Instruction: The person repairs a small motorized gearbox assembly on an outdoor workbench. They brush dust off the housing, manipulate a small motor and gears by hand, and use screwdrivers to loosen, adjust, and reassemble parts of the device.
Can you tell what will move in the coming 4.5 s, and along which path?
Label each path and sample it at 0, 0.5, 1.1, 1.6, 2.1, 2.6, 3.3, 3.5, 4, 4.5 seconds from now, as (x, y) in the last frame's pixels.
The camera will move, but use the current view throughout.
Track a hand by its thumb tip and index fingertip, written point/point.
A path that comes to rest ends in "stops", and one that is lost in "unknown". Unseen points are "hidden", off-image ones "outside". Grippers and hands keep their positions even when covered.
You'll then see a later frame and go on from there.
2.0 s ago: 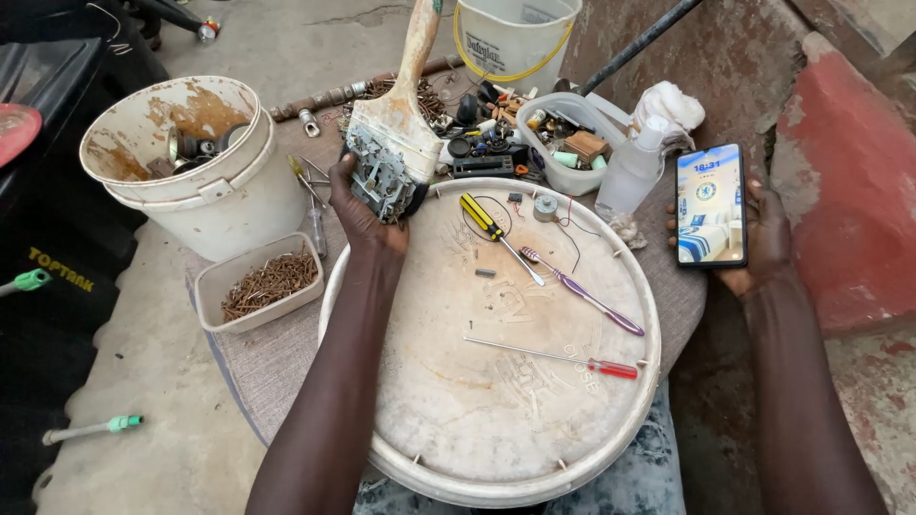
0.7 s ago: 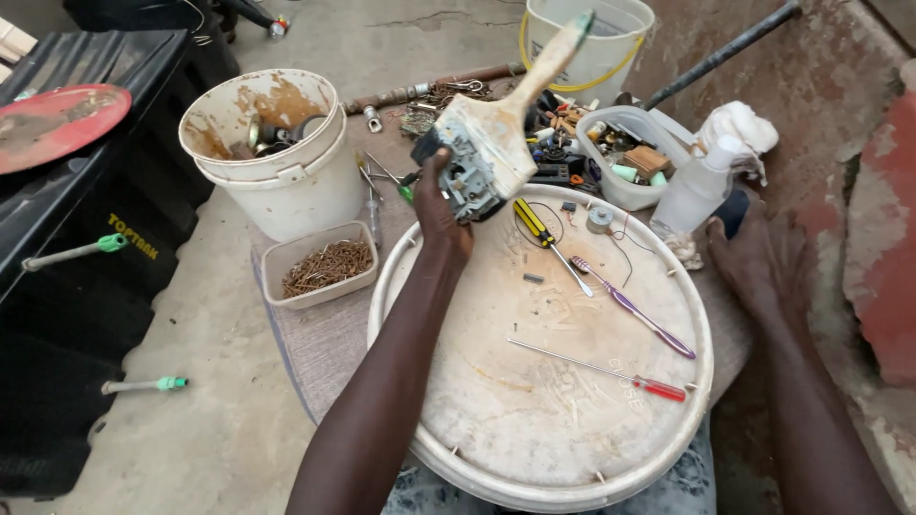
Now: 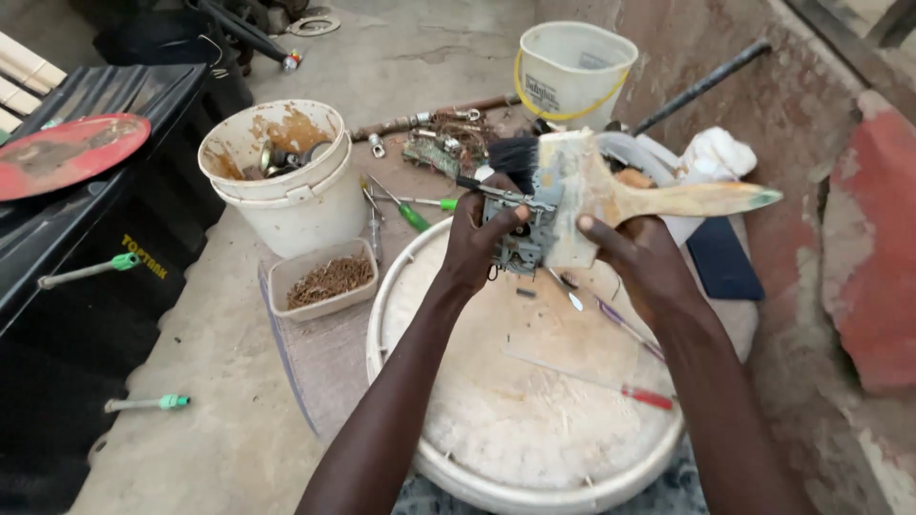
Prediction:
wide wooden paintbrush: (594, 197) (585, 233) (608, 268) (638, 229) (623, 315) (641, 385) (641, 384) (663, 358) (682, 332) (678, 327)
gray metal gearbox assembly: (520, 229) (473, 245) (464, 228) (484, 238) (454, 230) (476, 284) (462, 302) (451, 299) (429, 292) (431, 277)
left hand: (527, 212)/(523, 205) (498, 254)/(486, 227) (453, 210)/(456, 208) (469, 212)/(478, 218) (416, 197)/(455, 200) (441, 248)/(486, 269) (430, 273)/(499, 268) (420, 273)/(483, 255) (361, 256)/(475, 229) (380, 232)/(484, 209)
right hand: (567, 218)/(578, 190) (613, 293)/(627, 267) (591, 296)/(609, 276) (614, 253)/(622, 241) (609, 339)/(614, 373) (618, 405)/(639, 363) (615, 401)/(627, 400) (638, 370)/(648, 366) (665, 348)/(678, 321) (679, 337)/(703, 393)

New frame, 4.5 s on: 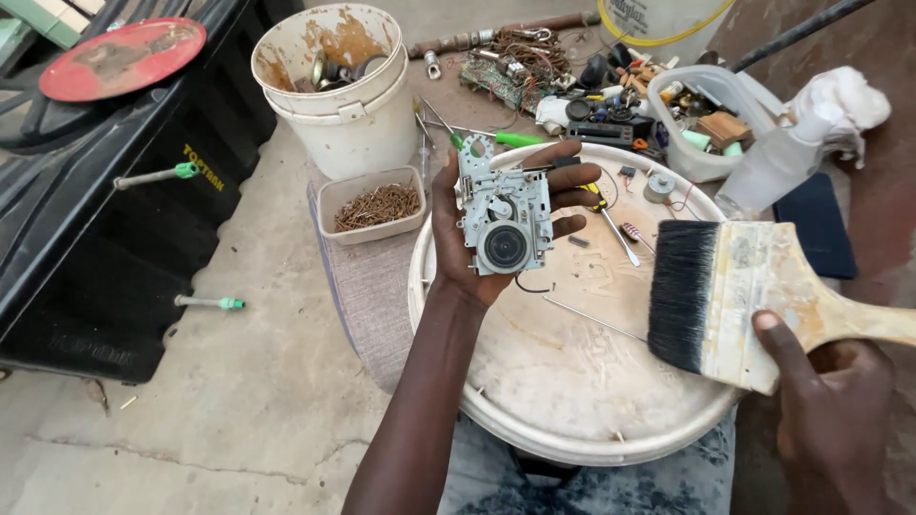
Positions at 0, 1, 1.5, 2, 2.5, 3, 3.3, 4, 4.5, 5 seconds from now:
wide wooden paintbrush: (766, 303) (792, 315) (880, 330) outside (655, 54) (623, 87) (617, 89) (619, 81) stops
gray metal gearbox assembly: (504, 213) (514, 216) (493, 212) (471, 206) (473, 211) (472, 213) (471, 216) (558, 115) (568, 117) (586, 122)
small round motor with wires: hidden (673, 192) (673, 192) (673, 192) (673, 192) (673, 192) (673, 192) (673, 192) (680, 185) (695, 155)
left hand: (457, 157)/(573, 144) (457, 155)/(582, 145) (445, 158)/(524, 159) (422, 155)/(491, 157) (430, 168)/(500, 166) (425, 169)/(496, 167) (428, 170)/(496, 169) (524, 63)/(571, 67) (528, 68)/(598, 75) (552, 66)/(616, 86)
right hand: (763, 314)/(777, 376) (806, 325)/(836, 367) outside/(888, 334) outside (668, 36)/(677, 34) (629, 67)/(670, 73) (636, 75)/(652, 64) (702, 268)/(701, 266) (676, 201)/(678, 173) (689, 164)/(691, 135)

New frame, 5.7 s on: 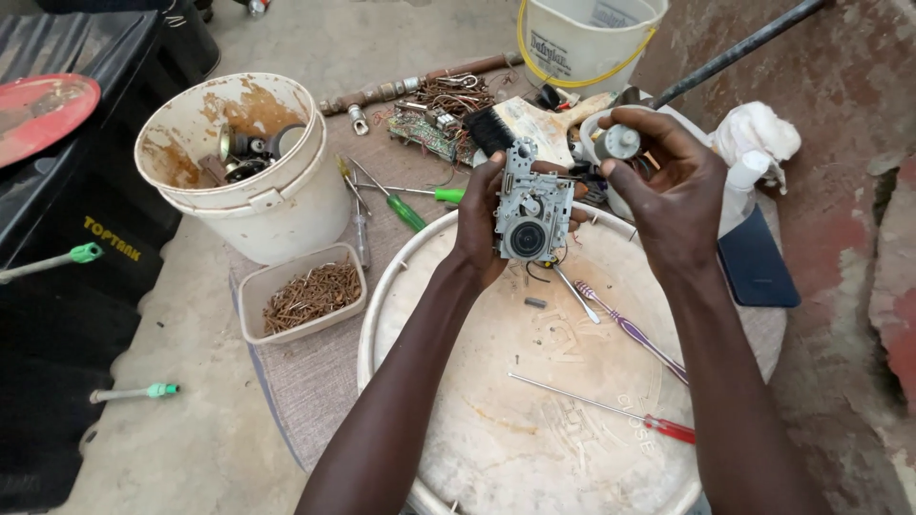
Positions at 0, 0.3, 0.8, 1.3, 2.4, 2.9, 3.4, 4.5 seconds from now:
gray metal gearbox assembly: (532, 212) (547, 213) (537, 199) (539, 200) (547, 219) (559, 234) stops
small round motor with wires: (618, 143) (606, 155) (602, 164) (600, 161) (627, 141) (600, 166) (586, 178) (576, 180)
left hand: (502, 155)/(566, 169) (521, 162)/(577, 167) (519, 157)/(561, 147) (522, 158)/(563, 144) (536, 173)/(569, 176) (558, 194)/(572, 158) (567, 196)/(577, 156) (568, 190)/(573, 165)
right hand: (595, 162)/(619, 109) (583, 175)/(606, 126) (583, 182)/(613, 125) (583, 178)/(605, 140) (639, 156)/(651, 125) (623, 175)/(610, 145) (607, 184)/(597, 161) (597, 183)/(592, 156)

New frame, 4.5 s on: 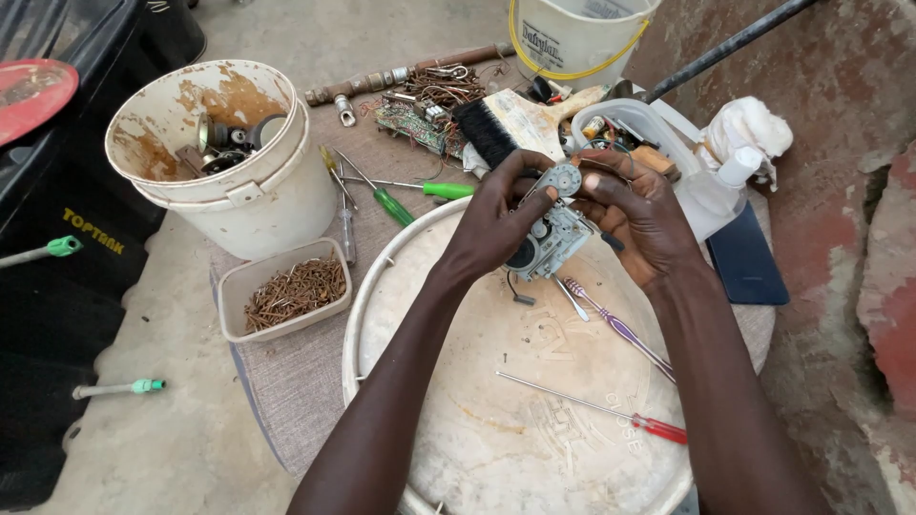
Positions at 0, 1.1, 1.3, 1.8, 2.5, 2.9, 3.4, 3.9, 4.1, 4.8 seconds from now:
gray metal gearbox assembly: (548, 235) (560, 233) (562, 233) (561, 238) (569, 240) stops
left hand: (556, 188)/(562, 162) (559, 190)/(562, 167) (560, 191)/(561, 171) (561, 191)/(564, 178) (569, 192)/(568, 183) (575, 195)/(575, 182) stops
right hand: (586, 181)/(581, 152) (589, 180)/(591, 142) (588, 181)/(593, 142) (589, 181)/(593, 141) (597, 185)/(597, 139) stops

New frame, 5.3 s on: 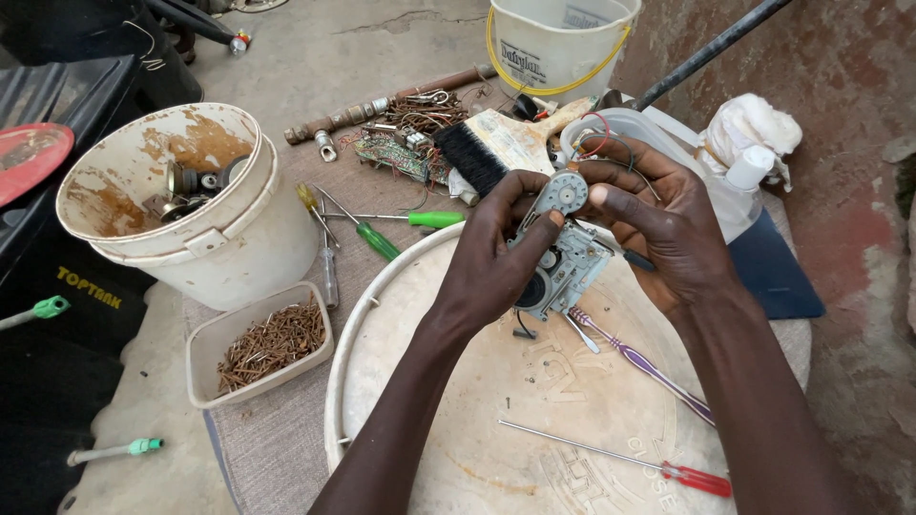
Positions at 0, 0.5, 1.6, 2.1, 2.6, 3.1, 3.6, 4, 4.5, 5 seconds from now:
right hand: (592, 195)/(590, 139) (590, 195)/(588, 139) (575, 204)/(581, 140) (567, 212)/(580, 138) stops

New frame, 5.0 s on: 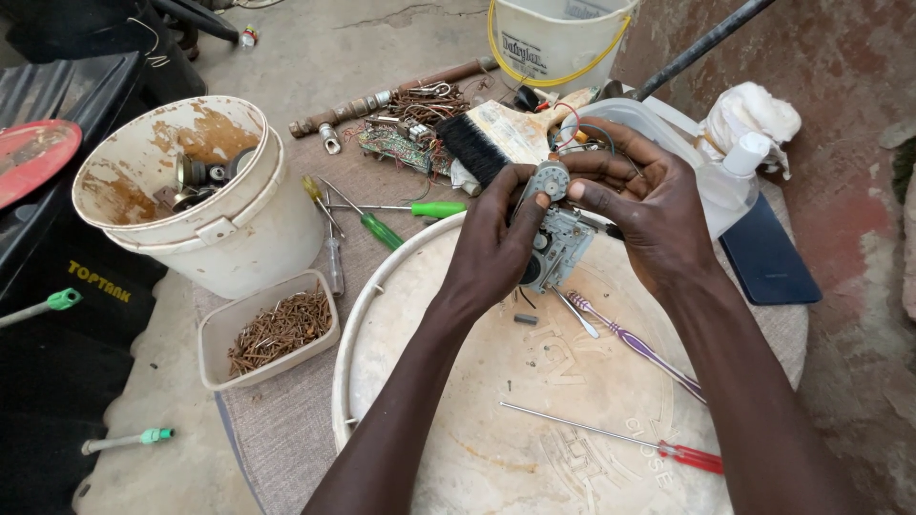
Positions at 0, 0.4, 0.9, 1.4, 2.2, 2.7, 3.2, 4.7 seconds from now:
gray metal gearbox assembly: (555, 243) (555, 241) (555, 242) (553, 256) (552, 262) (557, 261) (570, 264) (568, 258)
small round motor with wires: (554, 179) (555, 177) (556, 176) (561, 191) (569, 188) (574, 183) (596, 183) (586, 185)
left hand: (542, 189)/(553, 175) (546, 190)/(554, 176) (549, 188)/(555, 176) (553, 200)/(567, 197) (552, 202)/(550, 184) (550, 201)/(552, 176) (560, 204)/(555, 138) (553, 206)/(552, 140)
right hand: (564, 192)/(580, 122) (563, 192)/(582, 121) (572, 189)/(582, 125) (564, 213)/(581, 102) (572, 214)/(583, 111) (584, 206)/(590, 106) (597, 211)/(610, 92) (598, 204)/(596, 108)

